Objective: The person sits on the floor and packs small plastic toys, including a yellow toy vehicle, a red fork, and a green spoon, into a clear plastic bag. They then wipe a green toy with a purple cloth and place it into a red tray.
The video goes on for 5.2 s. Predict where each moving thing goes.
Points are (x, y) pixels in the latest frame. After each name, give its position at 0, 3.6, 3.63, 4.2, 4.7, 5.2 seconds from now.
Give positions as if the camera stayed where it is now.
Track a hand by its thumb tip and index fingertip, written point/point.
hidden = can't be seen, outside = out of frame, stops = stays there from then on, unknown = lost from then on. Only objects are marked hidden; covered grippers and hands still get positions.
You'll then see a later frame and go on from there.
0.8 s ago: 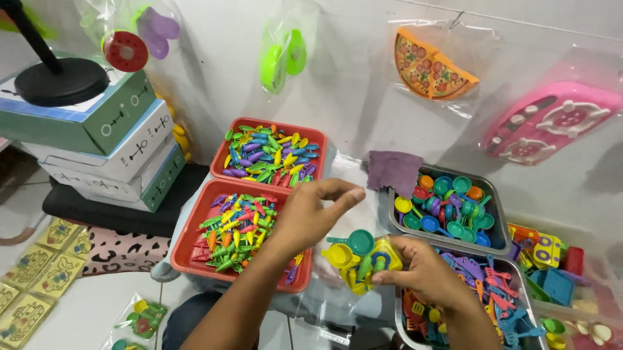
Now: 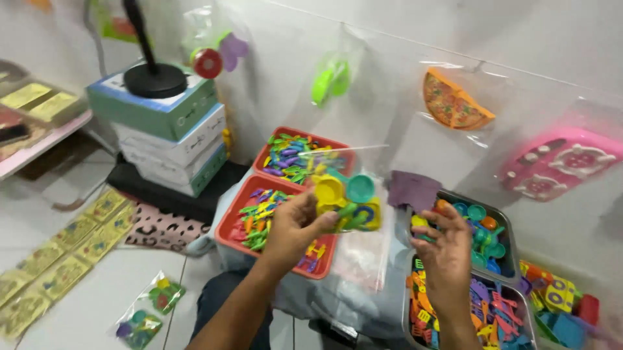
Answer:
clear toy bag with yellow and teal pans: (347, 200) (111, 332) (111, 332) (111, 332) (111, 332) hidden
clear toy bag with green and yellow pans: (165, 294) (189, 275) (189, 275) (166, 278) (138, 271) (138, 271)
left hand: (333, 219)/(334, 206) (197, 285)/(193, 278) (197, 285)/(192, 278) (167, 283)/(161, 275) (163, 319)/(143, 308) (369, 244)/(371, 214)

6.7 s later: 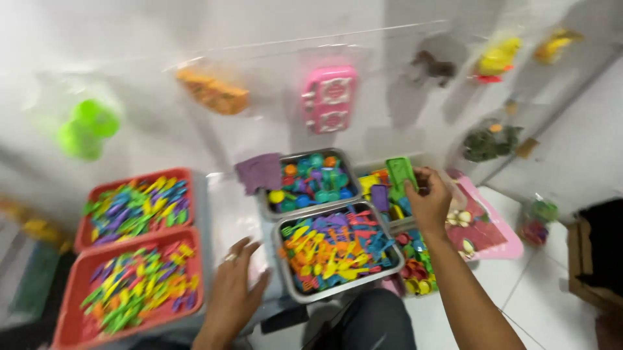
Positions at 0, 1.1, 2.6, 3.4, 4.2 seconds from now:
green toy stove: (401, 175) (162, 227) (199, 223) (177, 223) (189, 229)
purple cloth: (259, 172) (239, 181) (216, 234) (215, 248) (221, 256)
left hand: (266, 274)/(257, 246) (148, 206)/(158, 194) (178, 228)/(213, 220) (145, 220)/(189, 195) (151, 221)/(200, 204)
right hand: (408, 184)/(413, 173) (233, 168)/(233, 164) (203, 270)/(195, 249) (209, 280)/(198, 257) (222, 269)/(205, 254)

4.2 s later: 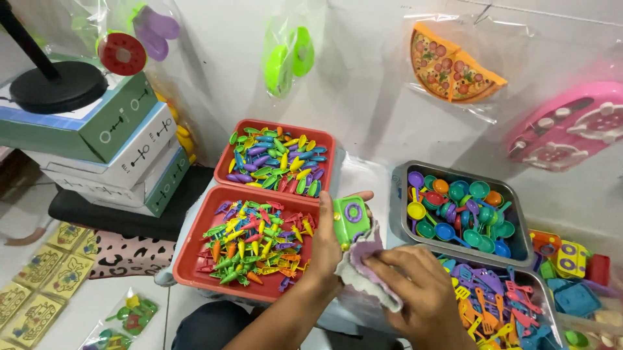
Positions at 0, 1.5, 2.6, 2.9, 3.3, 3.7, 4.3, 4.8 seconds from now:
green toy stove: (352, 221) (362, 239) (380, 220) (386, 245) (372, 229) (396, 236) (380, 220) (382, 216)
purple cloth: (368, 265) (383, 248) (385, 259) (409, 244) (431, 234) (426, 235) (436, 240) (396, 240)
left hand: (320, 194)/(370, 194) (352, 200)/(392, 210) (363, 232)/(389, 186) (400, 257)/(400, 200) (377, 216)/(383, 207) (394, 229)/(349, 191) (373, 217)/(383, 204) (377, 224)/(391, 220)
right hand: (375, 290)/(365, 263) (399, 284)/(381, 241) (386, 283)/(382, 243) (402, 258)/(407, 231) (449, 232)/(439, 220) (405, 249)/(406, 236) (453, 232)/(454, 217) (395, 270)/(390, 241)

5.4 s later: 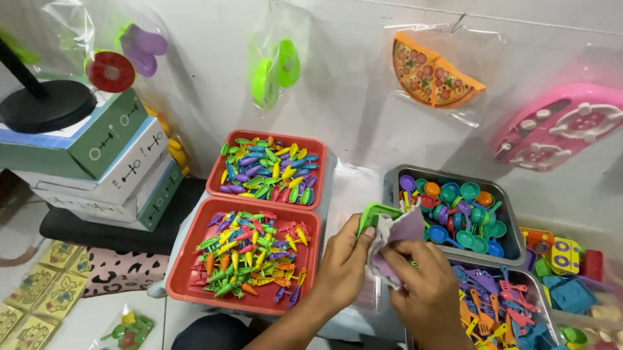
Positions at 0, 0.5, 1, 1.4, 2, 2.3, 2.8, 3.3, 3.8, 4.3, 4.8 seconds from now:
green toy stove: (376, 224) (384, 224) (377, 231) (388, 240) (383, 245) (385, 248) (387, 254) (380, 235) (375, 224) (377, 219) (381, 217)
purple cloth: (397, 243) (391, 248) (431, 241) (406, 236) (405, 233) (411, 237) (411, 234) (402, 236) (385, 249) stops
left hand: (370, 232)/(385, 228) (370, 232)/(389, 217) (358, 222)/(384, 218) (381, 237)/(399, 242) (374, 234)/(394, 247) (377, 237)/(388, 259) (380, 241)/(389, 264) (365, 228)/(388, 238) (355, 221)/(368, 218) (361, 225)/(384, 220) (361, 224)/(378, 217)
right hand: (396, 278)/(382, 250) (383, 274)/(379, 247) (440, 243)/(447, 229) (404, 258)/(402, 233) (409, 259)/(402, 231) (416, 267)/(402, 236) (409, 264)/(403, 235) (402, 258)/(396, 231) (383, 267)/(380, 247) (376, 274)/(370, 248) (381, 277)/(368, 254)

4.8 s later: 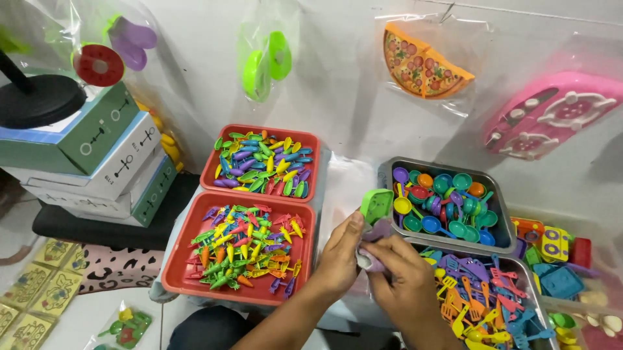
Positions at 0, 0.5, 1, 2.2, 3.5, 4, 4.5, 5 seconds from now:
green toy stove: (375, 212) (376, 214) (374, 221) (350, 236) (371, 232) (362, 220) (364, 216) (354, 214)
purple cloth: (375, 244) (380, 240) (384, 236) (378, 240) (377, 243) (363, 249) (362, 246) (399, 250)
left hand: (356, 219)/(373, 212) (357, 222)/(379, 217) (361, 224)/(385, 225) (360, 242)/(369, 210) (356, 223)/(367, 237) (339, 210)/(353, 221) (338, 209)/(356, 213) (325, 194)/(342, 205)
right hand: (375, 270)/(362, 248) (371, 261)/(368, 239) (380, 258)/(373, 232) (384, 277)/(375, 251) (378, 274)/(369, 234) (371, 281)/(356, 239) (367, 271)/(357, 234) (412, 254)/(401, 222)

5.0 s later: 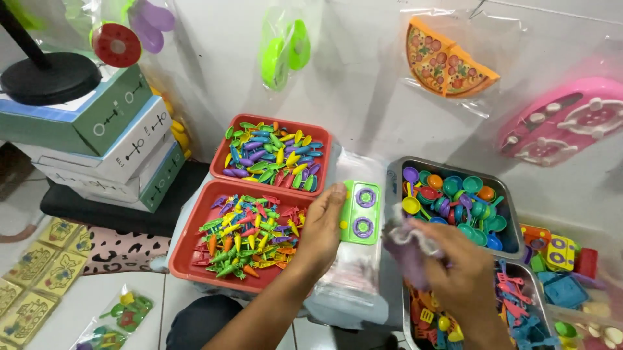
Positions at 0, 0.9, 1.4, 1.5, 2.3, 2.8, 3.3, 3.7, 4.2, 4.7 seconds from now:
green toy stove: (361, 212) (347, 328) (347, 328) (347, 328) outside (395, 219) (384, 220) (372, 222) stops
purple cloth: (411, 249) (439, 262) (347, 209) (347, 211) (334, 201) (321, 192) (367, 253) (385, 263) (394, 263) (400, 278)
left hand: (339, 189)/(356, 201) (427, 297)/(398, 205) (326, 212)/(323, 206) (328, 212)/(325, 204) (333, 205)/(340, 183) (320, 190)/(312, 176) (375, 248)/(369, 228) (384, 261)/(384, 231) (384, 255)/(395, 220) (399, 267)/(390, 237)
right hand: (424, 254)/(414, 221) (443, 245)/(443, 231) outside outside outside (366, 229)/(406, 208) (373, 249)/(374, 227) (395, 248)/(389, 237) (390, 262)/(397, 243) (406, 257)/(421, 241)

